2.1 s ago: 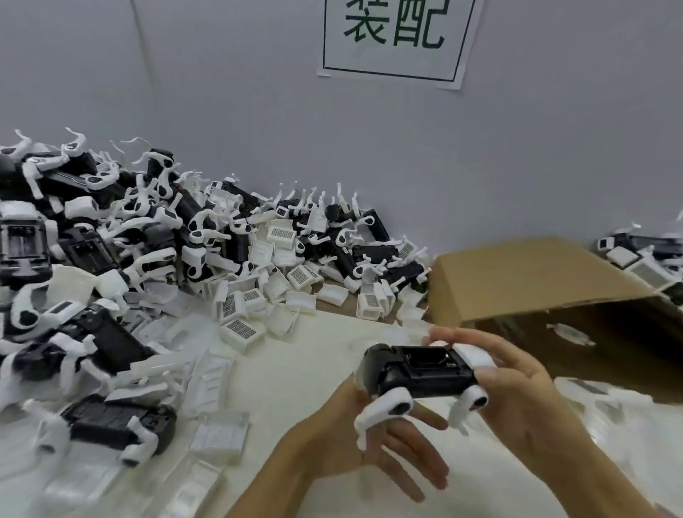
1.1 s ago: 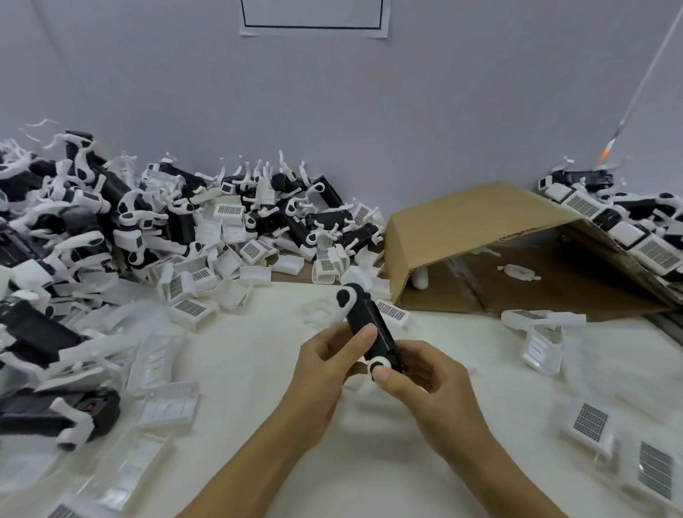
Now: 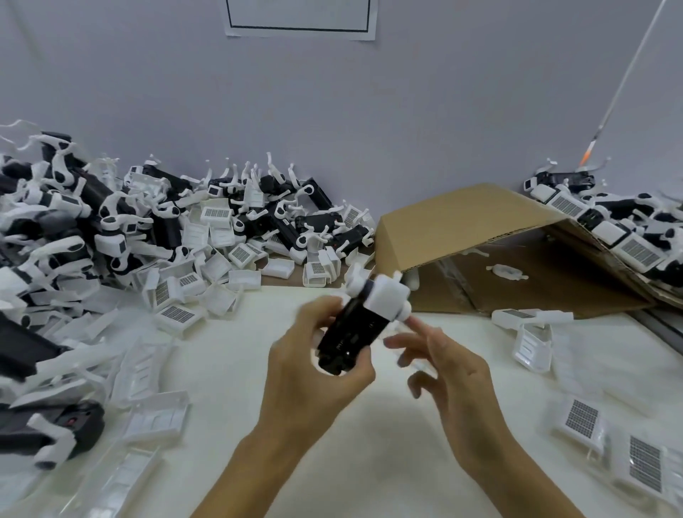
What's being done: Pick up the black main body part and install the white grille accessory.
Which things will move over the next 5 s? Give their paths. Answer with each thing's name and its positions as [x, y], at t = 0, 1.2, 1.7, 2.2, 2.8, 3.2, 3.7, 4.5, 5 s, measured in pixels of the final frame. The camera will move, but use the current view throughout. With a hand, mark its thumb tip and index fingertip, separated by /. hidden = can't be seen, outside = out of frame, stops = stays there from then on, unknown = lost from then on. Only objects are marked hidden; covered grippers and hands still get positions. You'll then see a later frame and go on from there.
black robot dog body with white legs: [357, 324] [366, 326] [368, 326] [358, 327] [421, 344] [418, 348] [417, 347] [396, 356] [378, 363]
white grille cover: [316, 315] [316, 315] [316, 315] [316, 315] [316, 315] [322, 340] [373, 321] [374, 343] [378, 353]
left hand: [364, 352]/[351, 306] [351, 325]/[391, 325] [349, 321]/[392, 323] [344, 328]/[369, 312] [307, 330]/[316, 299] [333, 352]/[321, 334] [360, 324]/[365, 324] [394, 350]/[362, 293] [399, 349]/[372, 325]
right hand: [433, 331]/[393, 317] [363, 389]/[368, 369] [362, 389]/[368, 361] [386, 358]/[398, 312] [418, 338]/[395, 334] [423, 329]/[391, 332] [435, 330]/[400, 333] [394, 341]/[369, 341] [382, 346]/[360, 341]

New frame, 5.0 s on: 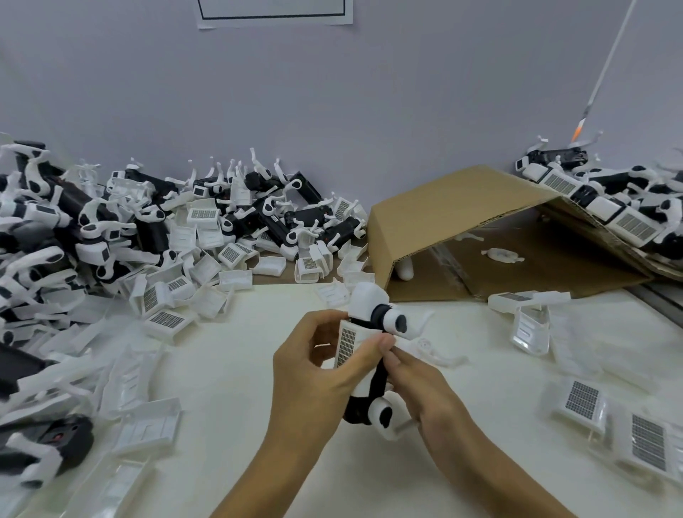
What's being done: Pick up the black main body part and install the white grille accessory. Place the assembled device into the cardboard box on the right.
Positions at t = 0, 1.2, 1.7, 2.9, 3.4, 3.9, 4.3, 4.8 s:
black robot dog body with white legs: [368, 358] [388, 347] [376, 343] hidden hidden hidden hidden hidden
white grille cover: [355, 350] [396, 349] [378, 343] hidden hidden hidden hidden hidden
black robot dog body with white legs: [308, 215] [308, 215] [308, 215] [308, 215] [308, 215] [308, 215] [294, 220] [360, 300]
left hand: [387, 343]/[360, 319] [395, 338]/[388, 340] [379, 329]/[386, 321] [364, 333]/[371, 343] [312, 314]/[318, 317] [285, 245]/[295, 228] [278, 216]/[270, 202] [323, 272]/[353, 286]
right hand: [372, 340]/[349, 336] [405, 332]/[375, 342] [388, 339]/[368, 328] [520, 206]/[505, 220] [369, 336]/[363, 350] [376, 325]/[374, 329] [377, 325]/[374, 334] [357, 340]/[376, 294]

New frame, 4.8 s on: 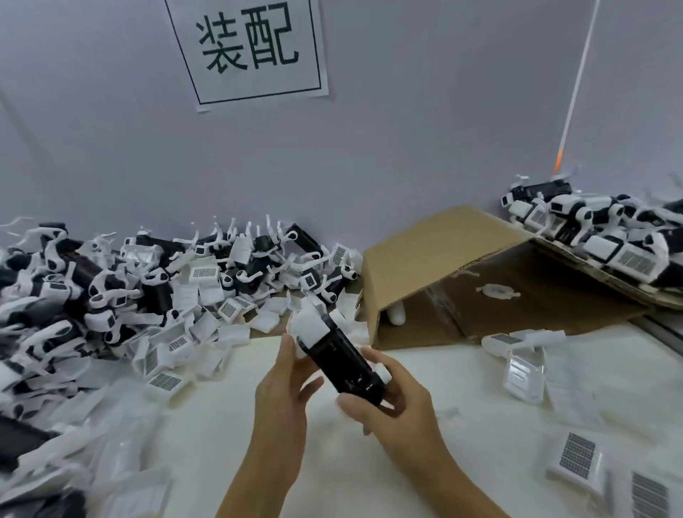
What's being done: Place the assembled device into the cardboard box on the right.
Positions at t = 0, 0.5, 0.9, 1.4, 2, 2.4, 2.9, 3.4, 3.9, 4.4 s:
black robot dog body with white legs: [339, 358] [333, 363] [336, 359] [330, 360] [364, 386] [360, 386] [319, 361] stops
left hand: [297, 336]/[332, 344] [328, 356]/[340, 360] [324, 352]/[345, 359] [331, 358]/[349, 351] [344, 400]/[346, 350] [350, 405]/[341, 348] [320, 358]/[322, 344] [305, 358]/[344, 362] [306, 358]/[347, 364] [301, 365]/[338, 362]
right hand: [336, 402]/[354, 351] [311, 423]/[350, 352] [322, 411]/[351, 364] [321, 416]/[344, 356] [322, 416]/[351, 359] [339, 401]/[361, 358] [399, 346]/[374, 360] [323, 423]/[321, 407] [318, 420]/[314, 388] [313, 414]/[314, 382]

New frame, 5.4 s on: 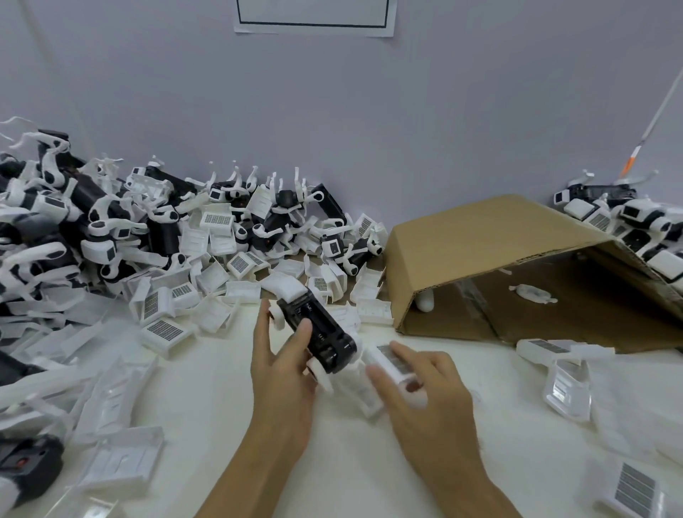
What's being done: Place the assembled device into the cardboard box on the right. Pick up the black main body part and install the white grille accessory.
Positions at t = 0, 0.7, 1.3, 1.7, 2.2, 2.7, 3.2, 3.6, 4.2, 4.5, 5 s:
black robot dog body with white legs: [315, 325] [375, 352] [381, 362] [388, 359] [389, 360] [380, 353] [538, 338] outside hidden hidden hidden
white grille cover: [392, 365] [389, 351] [384, 364] [391, 357] [389, 362] [371, 358] [530, 331] [673, 110] hidden hidden hidden
black robot dog body with white legs: [355, 254] [355, 254] [355, 254] [355, 254] [355, 254] [355, 254] [355, 254] [355, 254] [333, 248] [354, 234] [419, 411]
left hand: [313, 323]/[280, 288] [365, 352]/[364, 299] [384, 354]/[365, 302] [392, 357]/[354, 296] [386, 363]/[365, 308] [379, 350]/[360, 297] [349, 339]/[361, 347] [350, 342]/[357, 349] [343, 341]/[351, 347] [339, 341]/[351, 350] [429, 376]/[426, 430]
right hand: [371, 374]/[390, 338] [385, 367]/[400, 326] [399, 358]/[380, 355] [405, 351]/[374, 372] [402, 360]/[379, 359] [386, 369]/[378, 339] [541, 347]/[562, 379] [640, 153]/[653, 163] [313, 251]/[320, 231] [362, 235]/[360, 222] [434, 345]/[438, 341]

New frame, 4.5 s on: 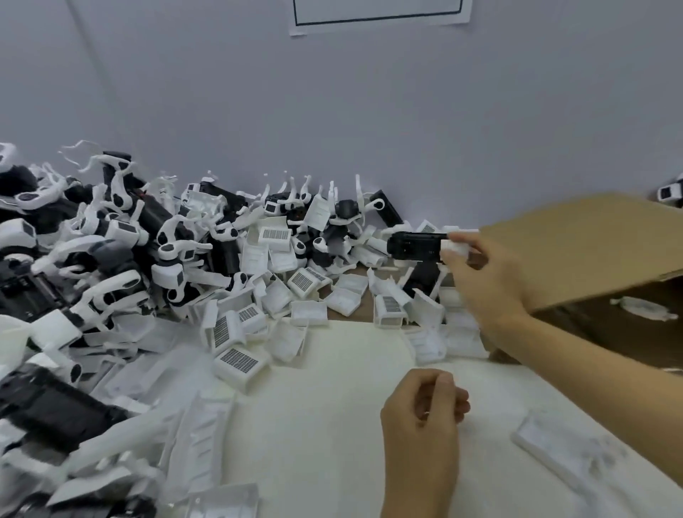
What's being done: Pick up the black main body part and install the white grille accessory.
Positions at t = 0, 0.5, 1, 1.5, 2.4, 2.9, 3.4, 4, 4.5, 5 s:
black robot dog body with white legs: [429, 247] [554, 467] [480, 382] [470, 388] [502, 387] [471, 384] [472, 384] [474, 385] [475, 388] [393, 377]
left hand: [438, 376]/[456, 388] [596, 438]/[581, 501] [526, 396]/[512, 385] [488, 406]/[487, 367] [541, 413]/[505, 384] [458, 363]/[485, 369] [451, 365]/[484, 363] [453, 368]/[484, 368] [459, 371]/[476, 366] [413, 361]/[431, 371]
right hand: [446, 250]/[444, 235] [583, 391]/[576, 382] [511, 479]/[521, 420] [535, 475]/[540, 361] [673, 423]/[580, 381] [494, 476]/[501, 450] [500, 483]/[501, 453] [494, 475]/[503, 451] [494, 484]/[502, 429] [540, 460]/[526, 429]

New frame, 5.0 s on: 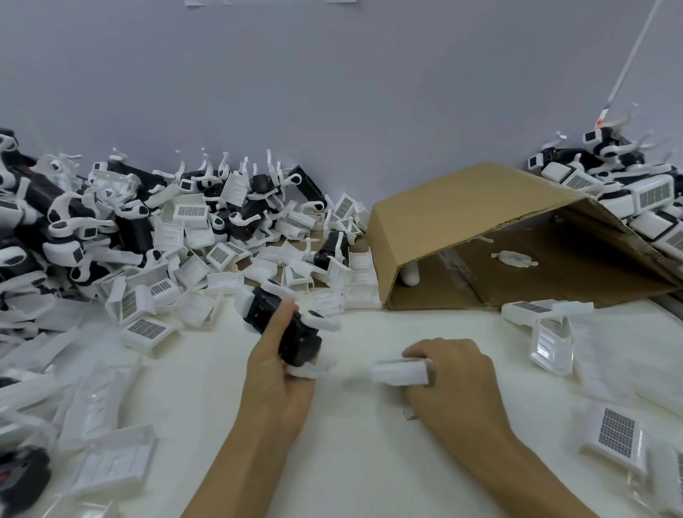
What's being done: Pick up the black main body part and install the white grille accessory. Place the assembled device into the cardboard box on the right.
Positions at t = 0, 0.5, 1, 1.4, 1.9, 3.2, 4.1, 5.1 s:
black robot dog body with white legs: [283, 325] [384, 333] [356, 328] [372, 338] [359, 329] [385, 337] [368, 316] [664, 55]
white grille cover: [401, 372] [416, 339] [405, 317] [423, 308] [379, 344] [390, 342] [376, 321] [656, 60]
left hand: [291, 306]/[303, 312] [396, 359]/[389, 318] [360, 331]/[372, 312] [370, 337]/[384, 316] [359, 324]/[373, 304] [391, 337]/[388, 309] [366, 316]/[369, 298] [323, 321]/[334, 333]
right hand: [405, 378]/[396, 356] [411, 340]/[409, 319] [390, 355]/[374, 351] [408, 330]/[435, 338] [388, 339]/[380, 320] [407, 333]/[385, 338] [368, 355]/[382, 315] [673, 75]/[652, 96]

